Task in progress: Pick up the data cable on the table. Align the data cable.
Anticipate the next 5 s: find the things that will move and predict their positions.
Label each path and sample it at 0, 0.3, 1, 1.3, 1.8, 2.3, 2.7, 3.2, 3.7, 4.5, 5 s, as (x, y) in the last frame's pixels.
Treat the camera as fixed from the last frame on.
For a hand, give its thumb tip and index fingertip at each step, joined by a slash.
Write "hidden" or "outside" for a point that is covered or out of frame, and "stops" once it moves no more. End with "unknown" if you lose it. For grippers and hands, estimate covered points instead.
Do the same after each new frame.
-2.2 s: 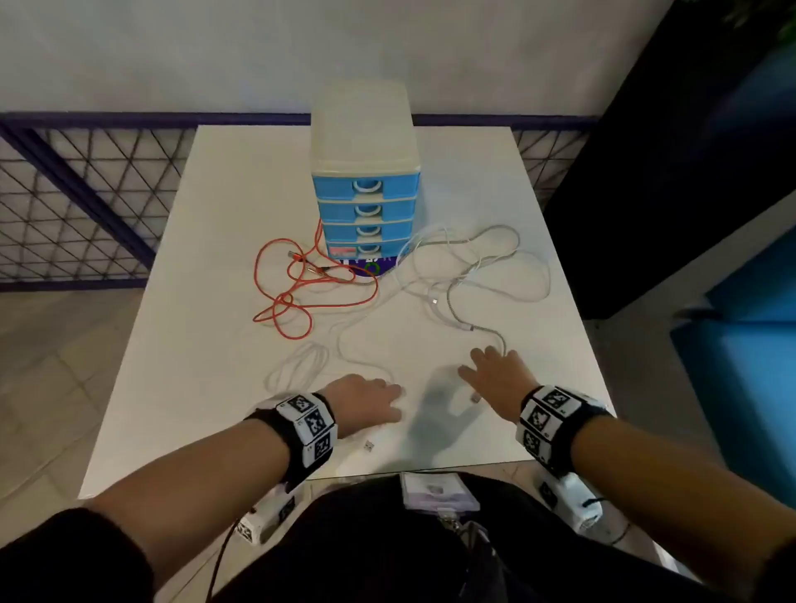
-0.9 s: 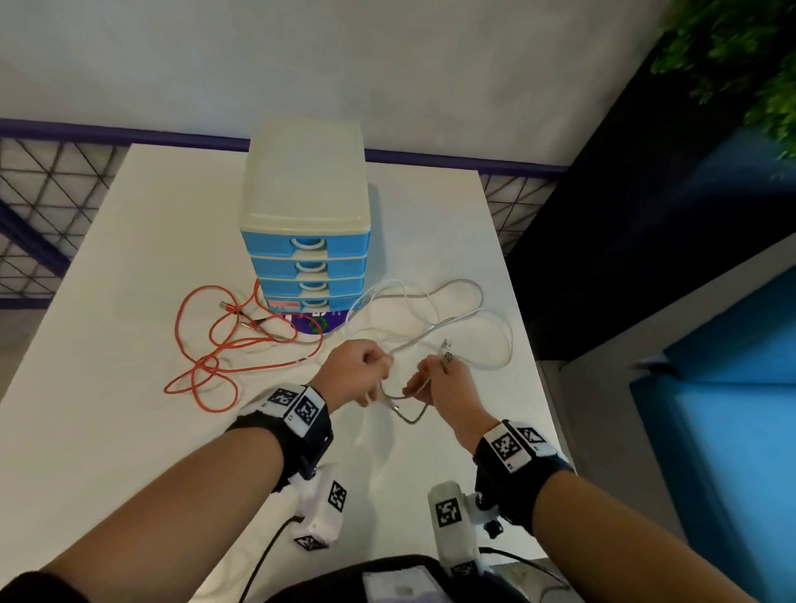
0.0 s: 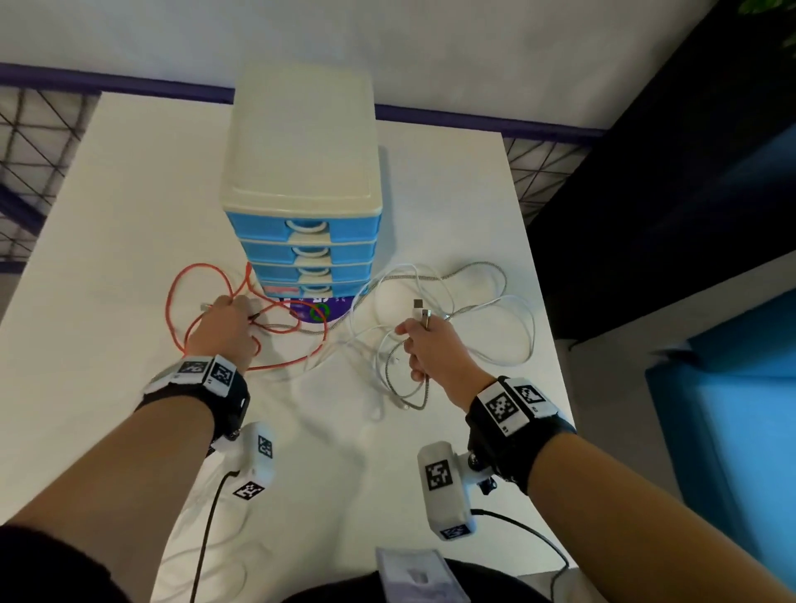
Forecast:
bunch of red, white and grey data cables: (373, 329) (346, 331) (294, 379) (293, 370) (295, 338) (295, 345) (338, 337) (341, 334) (325, 353) (340, 366) (305, 368)
left hand: (244, 332)/(249, 313) (244, 340)/(255, 318) (289, 361)/(281, 317) (277, 351)/(284, 291) (250, 295)/(242, 282) (284, 253)/(260, 224) (347, 294)/(375, 308) (298, 339)/(292, 347) (342, 261)/(343, 217) (376, 290)/(397, 309) (317, 276)/(330, 293)
right hand: (413, 327)/(399, 334) (373, 302)/(359, 309) (286, 321)/(291, 347) (309, 297)/(305, 324) (319, 273)/(326, 305) (306, 259)/(292, 279) (365, 239)/(345, 249) (434, 202)/(415, 213) (346, 262)/(331, 283) (365, 239)/(337, 265) (401, 367)/(394, 360)

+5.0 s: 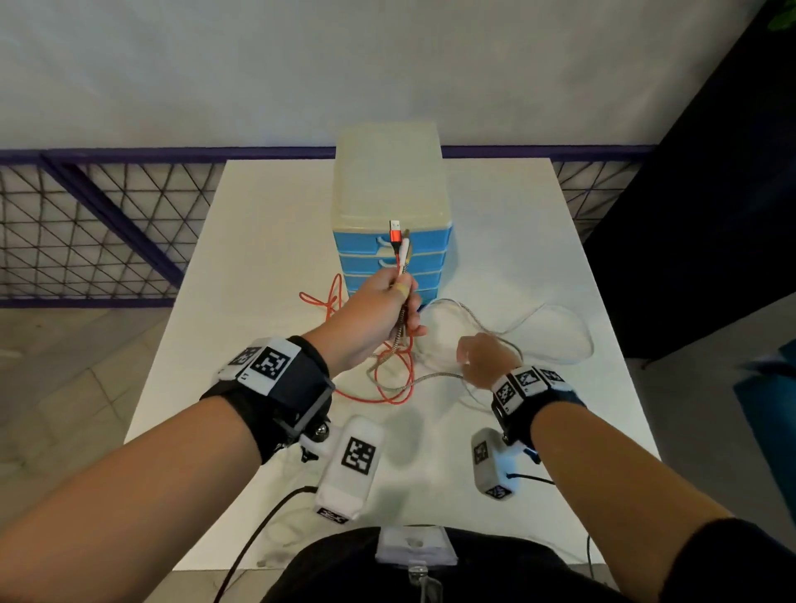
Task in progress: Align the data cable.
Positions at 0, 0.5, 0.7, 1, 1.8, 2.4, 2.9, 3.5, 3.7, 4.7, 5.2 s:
bunch of red, white and grey data cables: (398, 348) (396, 343) (390, 347) (390, 341) (373, 346) (372, 348) (380, 350) (375, 350) (378, 355) (377, 355) (391, 344)
left hand: (407, 274)/(418, 287) (395, 275)/(409, 288) (394, 279)/(406, 294) (405, 281)/(413, 293) (401, 274)/(408, 303) (336, 475)/(312, 447) (330, 379)/(336, 381) (356, 261)/(359, 254) (356, 266)/(345, 229) (362, 260)/(361, 242) (431, 310)/(418, 323)
right hand: (471, 363)/(463, 358) (471, 388)/(468, 382) (463, 385)/(462, 375) (426, 309)/(420, 314) (393, 199)/(372, 226) (402, 222)/(392, 251) (391, 258)/(386, 283) (384, 274)/(379, 287) (380, 290)/(375, 303) (374, 289)/(367, 311) (414, 237)/(408, 248)

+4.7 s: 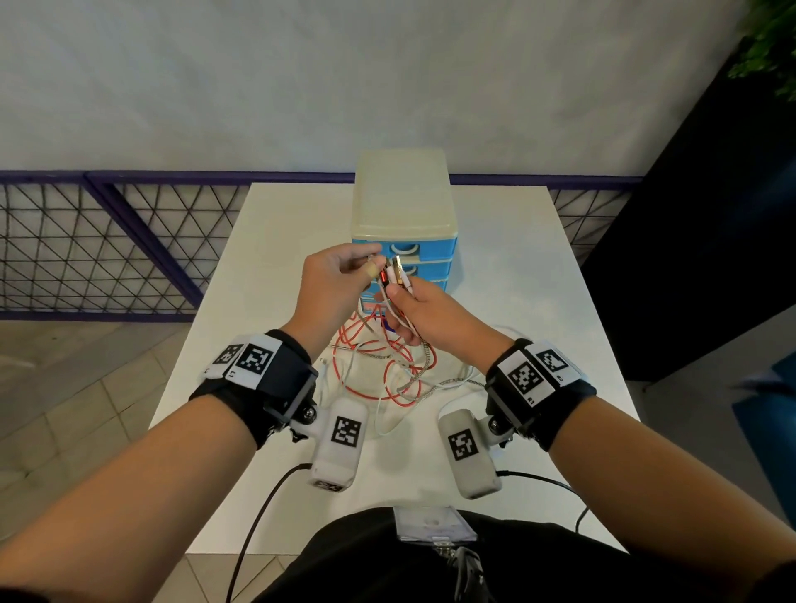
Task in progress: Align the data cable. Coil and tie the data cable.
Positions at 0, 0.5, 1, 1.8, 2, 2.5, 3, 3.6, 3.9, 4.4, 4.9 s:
bunch of red, white and grey data cables: (391, 342) (403, 331) (405, 333) (364, 284) (363, 289) (377, 318) (386, 318) (437, 307) (424, 326) (442, 320) (436, 324)
left hand: (379, 258)/(378, 243) (439, 300)/(427, 314) (391, 348)/(380, 358) (266, 227)/(273, 213) (288, 255)/(303, 243) (402, 230)/(408, 219) (411, 219)/(418, 212) (439, 306)/(423, 337) (413, 306)/(389, 335) (425, 320)/(405, 352) (421, 307)/(401, 316)
right hand: (389, 283)/(382, 303) (425, 239)/(420, 247) (435, 231)/(427, 245) (420, 245)/(413, 261) (423, 248)/(417, 266) (410, 265)/(406, 282) (403, 255)/(408, 276) (487, 209)/(472, 228) (464, 220)/(458, 249) (485, 222)/(479, 246) (432, 263)/(433, 287)

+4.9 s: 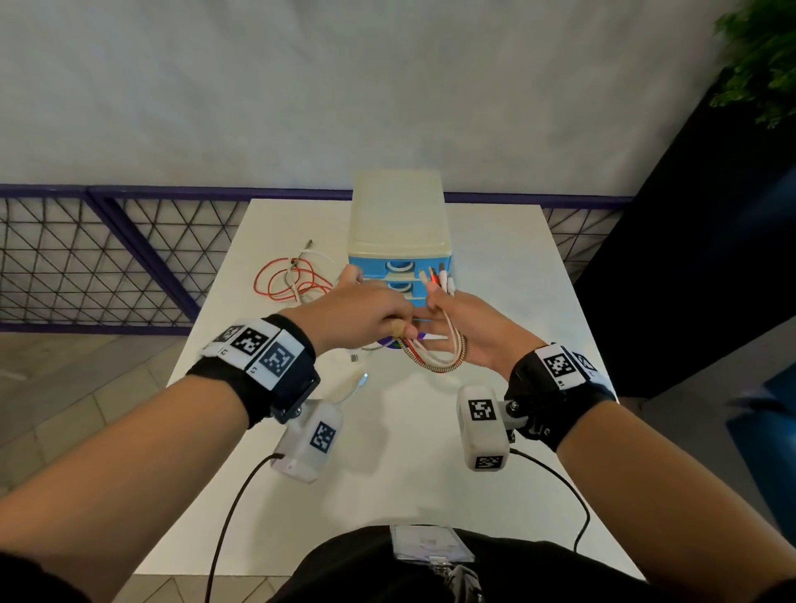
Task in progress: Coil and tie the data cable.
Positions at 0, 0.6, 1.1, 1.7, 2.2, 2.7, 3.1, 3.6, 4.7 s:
bunch of red, white and grey data cables: (429, 342) (418, 338) (427, 342) (419, 341) (418, 326) (424, 318) (427, 318) (418, 316) (440, 325)
left hand: (415, 324)/(395, 333) (416, 339)/(393, 298) (398, 299)/(381, 319) (387, 300)/(377, 325) (370, 332)/(376, 348) (422, 310)/(416, 335) (427, 323)/(425, 338) (428, 348)/(423, 382) (415, 310)/(424, 337)
right hand: (426, 282)/(426, 305) (399, 303)/(407, 338) (404, 306)/(406, 331) (393, 326)/(391, 338) (407, 311)/(404, 325) (430, 264)/(404, 295) (396, 289)/(390, 298) (421, 257)/(417, 275) (441, 240)/(445, 259)

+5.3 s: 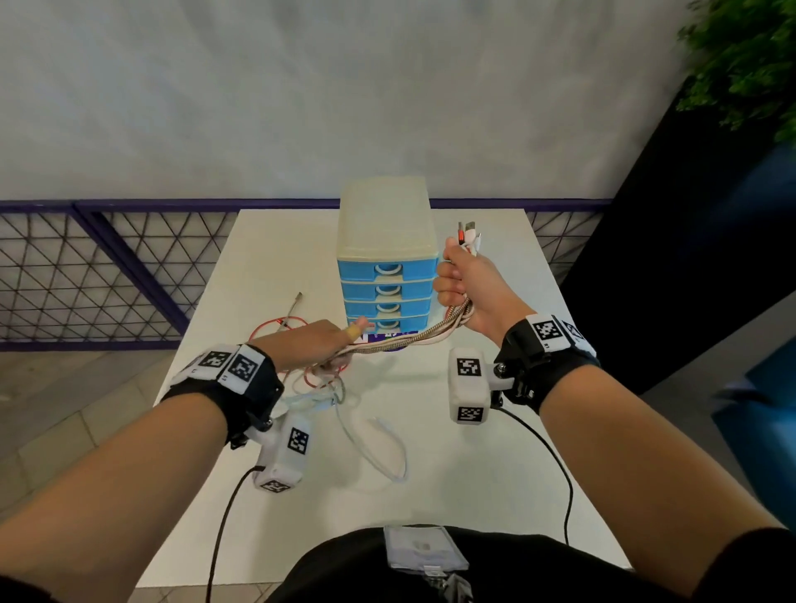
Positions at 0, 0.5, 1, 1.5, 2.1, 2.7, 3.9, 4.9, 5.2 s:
bunch of red, white and grey data cables: (442, 323) (435, 318) (444, 312) (421, 316) (412, 319) (414, 318) (421, 301) (422, 308) (420, 313)
left hand: (375, 323)/(335, 365) (411, 315)/(397, 373) (393, 316)/(379, 342) (406, 313)/(405, 303) (402, 312)/(374, 298) (372, 291)/(360, 317) (424, 330)/(402, 358) (378, 344)/(378, 328) (354, 313)/(349, 322)
right hand: (447, 240)/(450, 259) (428, 240)/(432, 258) (433, 238)/(441, 259) (391, 270)/(371, 295) (384, 278)/(395, 313) (383, 305)/(378, 316) (400, 265)/(403, 279) (426, 236)/(429, 253) (421, 240)/(426, 254)

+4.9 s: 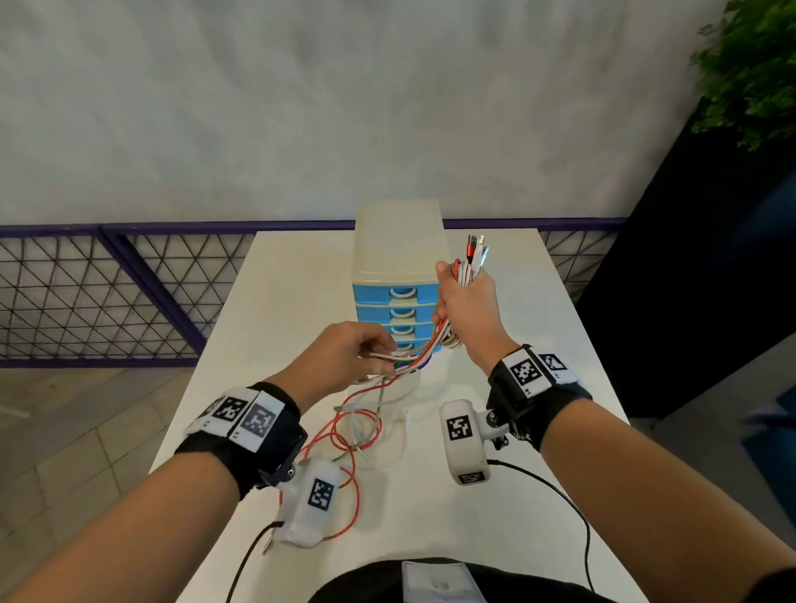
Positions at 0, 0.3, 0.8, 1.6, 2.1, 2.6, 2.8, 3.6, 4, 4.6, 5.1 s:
bunch of red, white and grey data cables: (438, 333) (436, 339) (438, 340) (432, 333) (439, 337) (449, 345) (438, 354) (426, 367) (425, 370) (437, 374) (462, 351)
left hand: (393, 370)/(394, 353) (369, 338)/(364, 347) (351, 318)/(352, 327) (440, 370)/(425, 355) (405, 340)/(397, 389) (415, 342)/(388, 372) (421, 333)/(398, 358) (403, 332)/(387, 336) (404, 302)/(403, 344) (402, 341)/(407, 336) (395, 379)/(388, 378)
right hand: (441, 262)/(444, 278) (436, 265)/(441, 279) (434, 275)/(442, 293) (425, 273)/(428, 291) (458, 268)/(459, 279) (424, 300)/(438, 318) (413, 312)/(407, 335) (395, 331)/(384, 344) (387, 344)/(391, 355) (411, 376)/(408, 370) (448, 302)/(444, 315)

